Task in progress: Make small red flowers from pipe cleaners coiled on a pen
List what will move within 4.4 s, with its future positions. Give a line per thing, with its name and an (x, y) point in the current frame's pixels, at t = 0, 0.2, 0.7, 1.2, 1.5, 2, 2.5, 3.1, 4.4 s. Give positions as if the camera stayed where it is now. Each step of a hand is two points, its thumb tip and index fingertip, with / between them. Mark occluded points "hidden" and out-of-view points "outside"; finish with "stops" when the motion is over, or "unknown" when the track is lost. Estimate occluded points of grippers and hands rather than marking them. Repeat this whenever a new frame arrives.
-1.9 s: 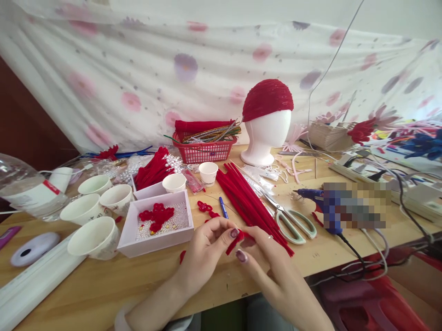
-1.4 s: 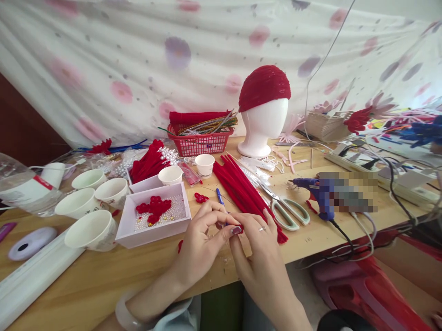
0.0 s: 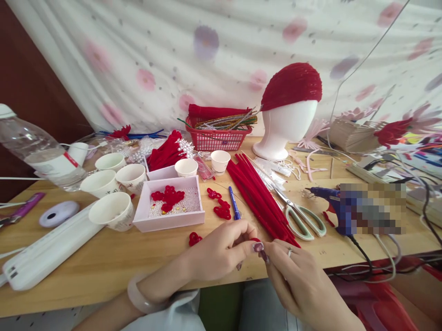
red pipe cleaner flower: (257, 243) (258, 241) (256, 235) (257, 243) (257, 236) (256, 228) (257, 236) (253, 225) (247, 222)
left hand: (265, 243)/(252, 248) (251, 237)/(257, 249) (258, 235)/(252, 245) (260, 235)/(249, 245) (254, 237)/(251, 247) (259, 230)/(257, 230) (249, 231)/(261, 234) (252, 220)/(257, 220) (238, 220)/(247, 218)
right hand: (270, 256)/(269, 275) (262, 241)/(275, 264) (262, 245)/(276, 268) (263, 245)/(272, 266) (260, 240)/(275, 261) (260, 233)/(264, 251) (259, 231)/(260, 251) (254, 226)/(244, 234) (250, 226)/(237, 220)

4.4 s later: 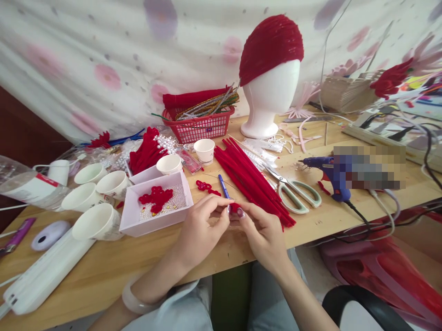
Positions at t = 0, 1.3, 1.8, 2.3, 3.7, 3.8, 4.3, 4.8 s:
red pipe cleaner flower: (235, 209) (239, 203) (243, 200) (242, 203) (247, 208) (247, 209) (250, 210) (255, 212)
left hand: (225, 208)/(235, 205) (237, 198)/(235, 207) (239, 203)/(239, 204) (232, 206)/(240, 207) (247, 222)/(242, 230) (247, 223)/(242, 229) (244, 218)/(241, 233) (249, 211)/(247, 226)
right hand: (238, 212)/(225, 208) (244, 212)/(231, 195) (248, 208)/(240, 195) (245, 211)/(239, 198) (247, 202)/(251, 225) (247, 201)/(253, 225) (253, 203)/(249, 217) (264, 199)/(253, 207)

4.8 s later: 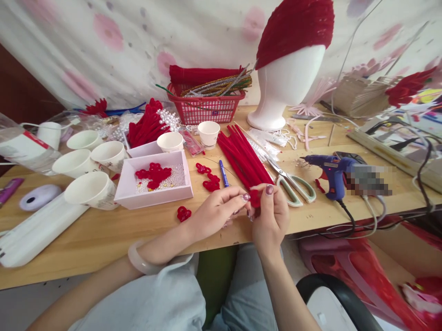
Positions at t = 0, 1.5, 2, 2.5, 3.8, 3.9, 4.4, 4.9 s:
red pipe cleaner flower: (254, 198) (237, 200) (245, 191) (242, 192) (230, 192) (228, 190) (221, 188) (229, 188)
left hand: (249, 196)/(244, 210) (236, 192)/(226, 205) (243, 203)/(253, 184) (243, 198)/(249, 186) (231, 182)/(228, 198) (228, 181)/(224, 198) (216, 180)/(228, 184) (222, 176)/(227, 181)
right hand: (266, 186)/(252, 194) (240, 204)/(239, 207) (248, 196)/(249, 203) (248, 206)/(245, 198) (241, 198)/(231, 206) (240, 196)/(230, 203) (222, 184)/(229, 201) (228, 198)/(230, 215)

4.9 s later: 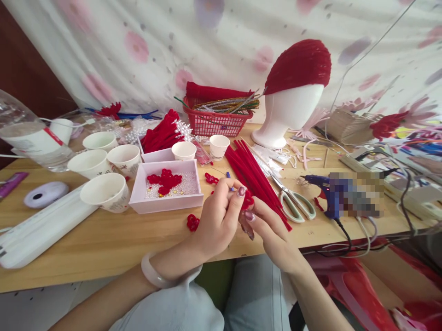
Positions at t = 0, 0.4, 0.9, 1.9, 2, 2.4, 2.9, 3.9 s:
red pipe cleaner flower: (247, 200) (253, 206) (255, 213) (265, 227) (264, 230) (265, 232) (266, 237) (273, 245)
left hand: (243, 189)/(244, 194) (254, 193)/(244, 206) (258, 197)/(245, 212) (269, 224)/(255, 237) (265, 229)/(253, 241) (261, 239)/(254, 243) (253, 238)/(253, 245) (276, 236)/(257, 246)
right hand: (246, 210)/(246, 226) (251, 215)/(246, 227) (254, 216)/(250, 232) (274, 218)/(270, 228) (274, 222)/(266, 223) (273, 219)/(267, 215) (270, 213)/(260, 215) (279, 237)/(294, 234)

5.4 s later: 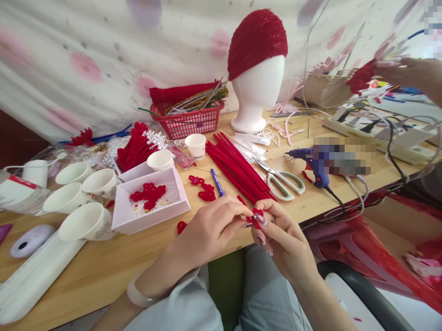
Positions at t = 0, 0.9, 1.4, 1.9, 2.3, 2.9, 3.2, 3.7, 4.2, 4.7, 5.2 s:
red pipe cleaner flower: (256, 218) (253, 218) (244, 204) (243, 210) (244, 214) (241, 214) (241, 218) (243, 220) (238, 210) (242, 210) (244, 216)
left hand: (246, 219)/(253, 219) (237, 218)/(245, 221) (237, 197)/(236, 213) (246, 208)/(242, 219) (242, 207)/(239, 224) (239, 204)/(237, 223) (240, 206)/(237, 223) (247, 214)/(237, 230) (239, 204)/(234, 224) (240, 203)/(235, 221) (246, 212)/(236, 230)
right hand: (258, 213)/(256, 214) (255, 220)/(254, 217) (248, 207)/(246, 203) (253, 207)/(249, 210) (253, 206)/(258, 229) (247, 208)/(245, 232) (251, 204)/(250, 231) (244, 204)/(255, 229) (244, 208)/(246, 228) (252, 206)/(248, 226) (249, 206)/(247, 222)

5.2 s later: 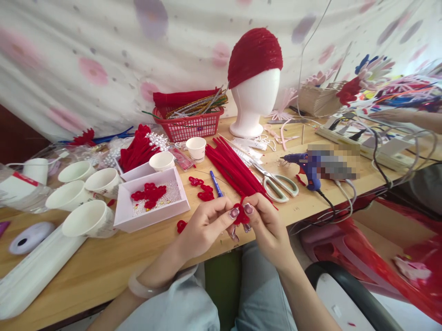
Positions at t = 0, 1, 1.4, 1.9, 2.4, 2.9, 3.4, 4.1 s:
red pipe cleaner flower: (242, 213) (236, 206) (235, 206) (235, 214) (231, 208) (237, 206) (247, 215) (245, 220)
left hand: (244, 209)/(234, 226) (232, 196)/(233, 215) (232, 198)/(230, 214) (236, 198)/(235, 219) (230, 194)/(233, 213) (233, 195)/(236, 215) (234, 215)/(241, 218) (248, 226)/(248, 227)
right hand: (246, 204)/(245, 219) (243, 204)/(240, 220) (242, 205)/(238, 221) (240, 207)/(239, 225) (237, 202)/(236, 220) (260, 196)/(239, 218) (258, 213)/(249, 207) (249, 211)/(242, 215)

